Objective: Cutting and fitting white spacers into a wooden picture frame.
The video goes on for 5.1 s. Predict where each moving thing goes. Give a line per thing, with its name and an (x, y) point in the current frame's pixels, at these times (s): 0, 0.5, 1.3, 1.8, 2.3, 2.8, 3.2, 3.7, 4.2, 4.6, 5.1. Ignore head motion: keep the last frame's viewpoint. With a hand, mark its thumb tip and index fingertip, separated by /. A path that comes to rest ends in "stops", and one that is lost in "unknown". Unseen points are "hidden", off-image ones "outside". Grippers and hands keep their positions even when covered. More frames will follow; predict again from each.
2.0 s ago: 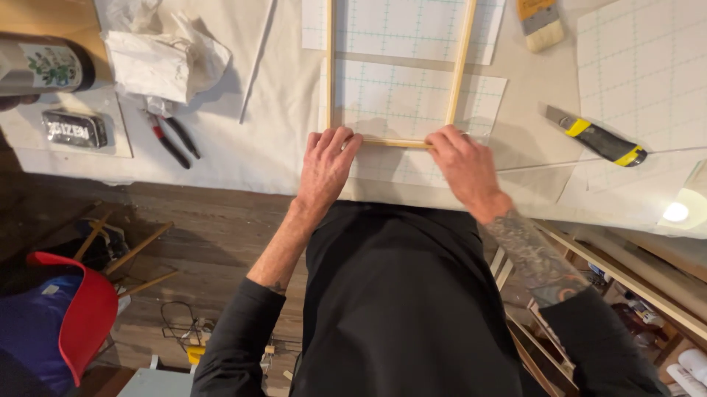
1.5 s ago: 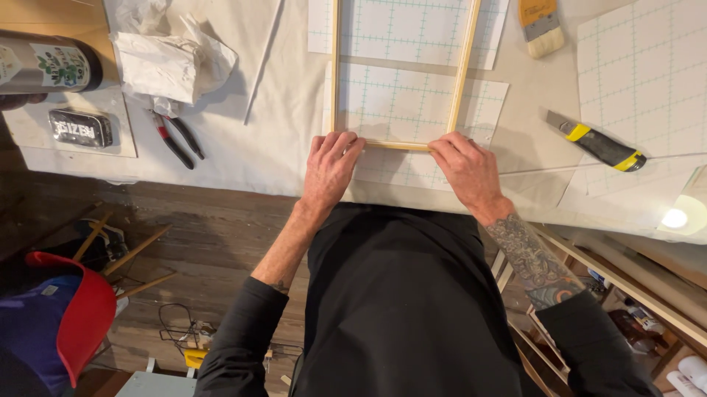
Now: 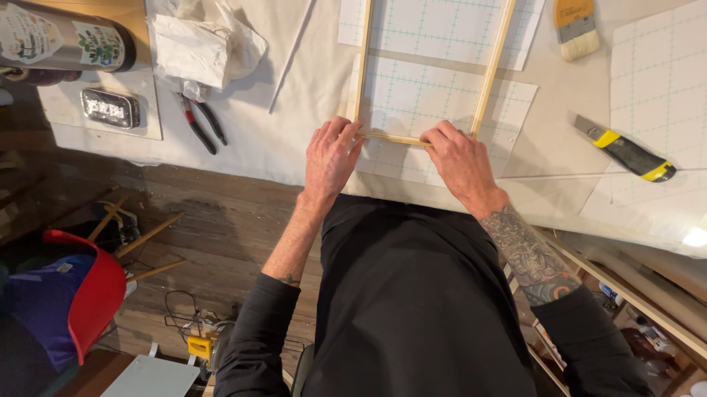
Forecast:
light wooden picture frame: (430, 58) (437, 63) (430, 63) (433, 63) (431, 60) (424, 103) stops
short white spacer strip: (404, 136) (428, 141) (430, 140) (437, 142) (440, 142) (452, 137) (421, 189) (398, 195) (398, 180) (392, 175) (394, 174)
yellow and black utility knife: (625, 150) (625, 150) (625, 150) (625, 150) (625, 150) (625, 150) (625, 150) (630, 160) (583, 240) (462, 223) (450, 209)
left hand: (361, 142)/(359, 125) (410, 137)/(407, 139) (409, 131)/(409, 134) (416, 129)/(415, 133) (416, 134)/(418, 135) (427, 137)/(423, 136) (397, 162)/(409, 147) (420, 196)/(425, 178) (418, 190)/(437, 176) (423, 188)/(436, 175) (430, 193)/(443, 176)
right hand: (424, 150)/(424, 142) (466, 162)/(471, 141) (469, 158)/(473, 141) (471, 157)/(474, 141) (470, 158)/(473, 141) (472, 160)/(478, 140) (471, 220)/(476, 209) (614, 172)/(635, 147) (571, 228)/(577, 207) (466, 234)/(469, 210) (449, 221)/(452, 193)

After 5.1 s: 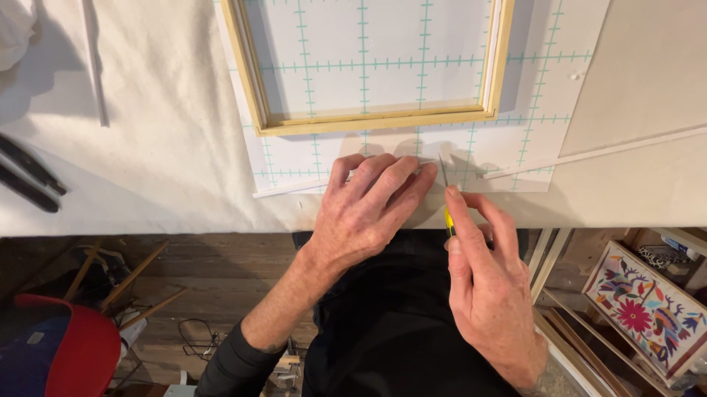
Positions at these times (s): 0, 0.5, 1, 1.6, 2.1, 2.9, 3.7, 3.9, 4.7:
short white spacer strip: (342, 180) (350, 174) (350, 174) (345, 178) (344, 177) (341, 179) (342, 181) (342, 180) (323, 203)
yellow and black utility knife: (453, 224) (452, 203) (446, 202) (445, 211) (447, 214) (442, 215) (441, 216) (441, 216) outside
left hand: (412, 197)/(428, 164) (420, 190)/(432, 159) (422, 185)/(431, 159) (413, 192)/(427, 163) (412, 192)/(426, 161) (408, 195)/(424, 163) (409, 196)/(424, 164) (411, 191)/(425, 161) (414, 206)/(426, 189)
right hand: (455, 240)/(450, 192) (453, 229)/(452, 175) (448, 238)/(447, 182) (447, 242)/(445, 191) (444, 250)/(443, 197) (447, 240)/(446, 192) (439, 248)/(440, 196) (439, 251)/(440, 201) (683, 117)/outside

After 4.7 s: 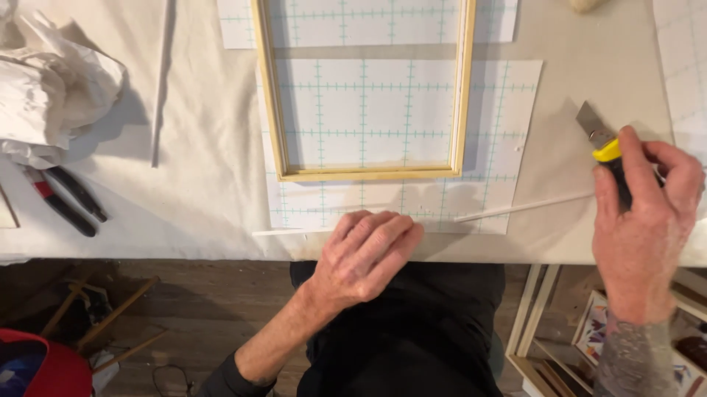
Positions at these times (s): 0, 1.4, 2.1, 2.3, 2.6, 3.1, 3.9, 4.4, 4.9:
short white spacer strip: (334, 230) (340, 263) (360, 173) (356, 166) (352, 162) (345, 157) (341, 154) (343, 154) (373, 158)
yellow and black utility knife: (613, 161) (585, 153) stops
left hand: (404, 234)/(412, 220) (271, 283)/(259, 264) (294, 217)/(276, 198) (295, 213)/(277, 200) (299, 211)/(286, 197) (395, 166)/(403, 157) (399, 164)/(400, 167) (396, 162)/(397, 168) (375, 168)/(375, 163)
right hand: (593, 173)/(622, 137) (444, 253)/(441, 237) (436, 169)/(429, 155) (434, 165)/(427, 151) (431, 169)/(426, 156) (424, 164)/(418, 146) (435, 172)/(435, 144) (438, 169)/(433, 155) (437, 170)/(438, 157)

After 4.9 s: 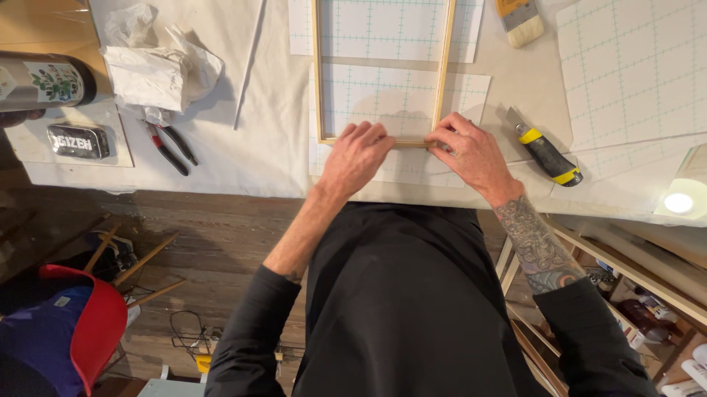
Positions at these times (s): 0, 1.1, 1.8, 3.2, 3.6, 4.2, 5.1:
light wooden picture frame: (381, 57) (382, 45) (377, 40) (393, 63) (393, 57) (387, 75) (387, 75)
yellow and black utility knife: (544, 150) (544, 150) (544, 150) (544, 150) (544, 150) (546, 150) (621, 141)
medium-length white spacer strip: (574, 153) (574, 153) (574, 153) (574, 153) (574, 153) (656, 139) (517, 144)
left hand: (387, 147)/(387, 143) (344, 155)/(344, 138) (390, 150)/(380, 139) outside outside (506, 163)/(502, 160) (411, 197)/(409, 193)
right hand: (429, 150)/(431, 141) (422, 145)/(426, 138) outside (376, 173)/(364, 161) (389, 161)/(373, 160) (558, 165)/(596, 133) (595, 118)/(617, 129)

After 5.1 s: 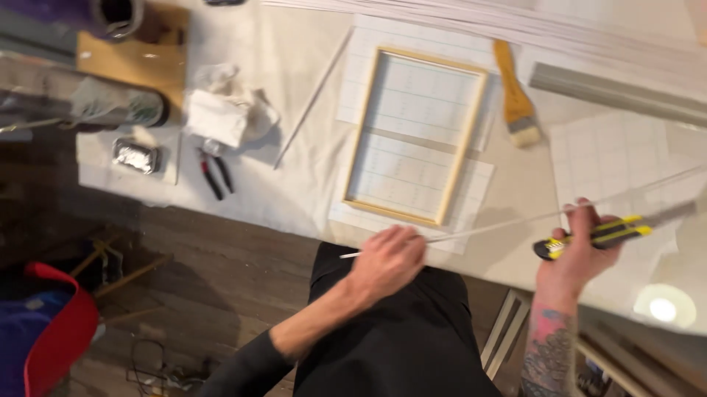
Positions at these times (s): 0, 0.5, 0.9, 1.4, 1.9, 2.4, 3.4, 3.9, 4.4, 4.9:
yellow and black utility knife: (610, 233) (338, 103) (434, 151) (507, 236) (516, 230) (518, 230) (500, 230) stops
medium-length white spacer strip: (519, 219) (312, 158) (325, 135) (328, 126) stops
long white spacer strip: hidden hidden hidden hidden (524, 9) outside outside stops
left hand: (421, 248)/(420, 245) (252, 228)/(248, 229) (256, 203)/(244, 195) outside outside outside (356, 2)/outside (353, 9)/(346, 8) (339, 21)/outside (334, 17)/(334, 9)
right hand: (585, 209)/(604, 221) (307, 114)/(321, 110) (413, 157)/(425, 144) (492, 239)/(514, 224) (504, 234)/(528, 218) (505, 233)/(530, 216) (485, 234)/(510, 217) stops

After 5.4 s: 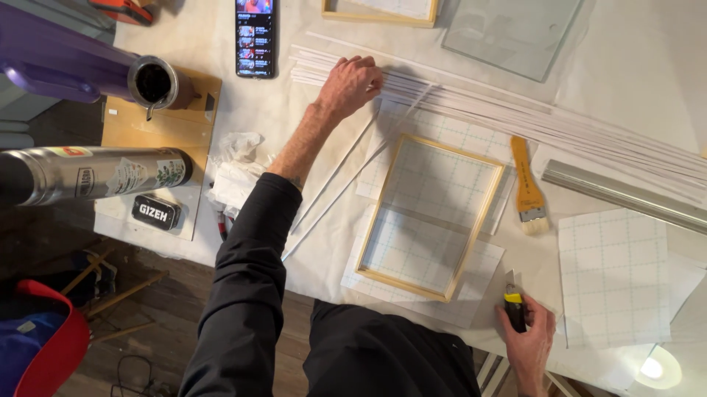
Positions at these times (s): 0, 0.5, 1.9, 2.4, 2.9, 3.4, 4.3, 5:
long white spacer strip: (486, 114) (472, 64) (591, 279) (599, 353) (601, 293) (496, 303) (471, 301) (470, 303)
left hand: (376, 87)/(374, 85) (386, 17)/(391, 11) (533, 354)/(544, 346) (573, 366)/(583, 351) (520, 316)/(535, 241) (405, 278)/(431, 269) (406, 280)/(427, 275) (415, 281)/(430, 278)
right hand: (499, 310)/(525, 297) (526, 305)/(558, 294) outside unknown

